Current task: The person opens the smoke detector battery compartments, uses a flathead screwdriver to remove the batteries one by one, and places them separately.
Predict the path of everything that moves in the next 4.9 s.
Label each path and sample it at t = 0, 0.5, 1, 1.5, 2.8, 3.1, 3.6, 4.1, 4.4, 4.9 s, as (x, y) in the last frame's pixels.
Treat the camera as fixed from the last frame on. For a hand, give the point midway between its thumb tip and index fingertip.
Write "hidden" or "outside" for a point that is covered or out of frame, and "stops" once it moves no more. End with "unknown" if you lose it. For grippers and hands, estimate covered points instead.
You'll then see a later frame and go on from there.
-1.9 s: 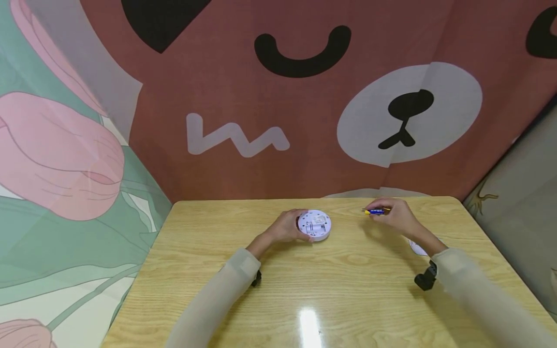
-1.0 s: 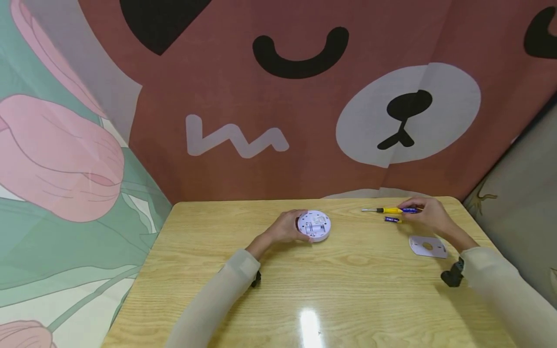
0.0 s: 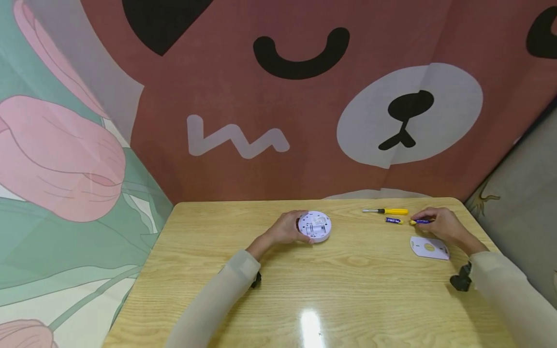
white smoke detector cover plate: (429, 247) (429, 247) (429, 247) (429, 247) (425, 247) (425, 246) (426, 246) (423, 245) (416, 242) (398, 237)
right hand: (415, 224) (413, 225) (412, 225) (415, 224) (421, 244) (423, 249) (424, 250) (424, 249) (417, 244) (399, 240)

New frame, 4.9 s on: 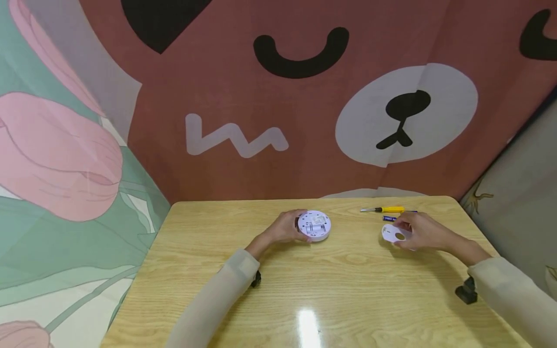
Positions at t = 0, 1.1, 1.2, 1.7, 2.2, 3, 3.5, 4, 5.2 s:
white smoke detector cover plate: (396, 234) (357, 223) (352, 223) (337, 221) (326, 217) (316, 220) (314, 221) stops
right hand: (397, 238) (359, 227) (356, 227) (340, 225) (332, 223) (320, 223) (317, 225) (317, 226) (327, 221)

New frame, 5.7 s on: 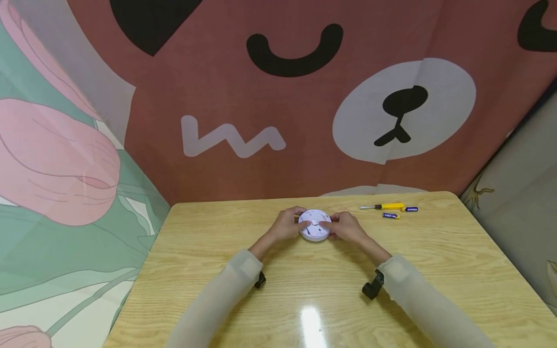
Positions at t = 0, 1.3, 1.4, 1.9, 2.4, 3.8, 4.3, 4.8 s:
round white smoke detector: (314, 226) (315, 224) (315, 224) (315, 225) (315, 225) (318, 212) (315, 214) (312, 220)
right hand: (325, 223) (323, 221) (323, 221) (323, 223) (322, 223) (324, 208) (322, 214) (318, 222)

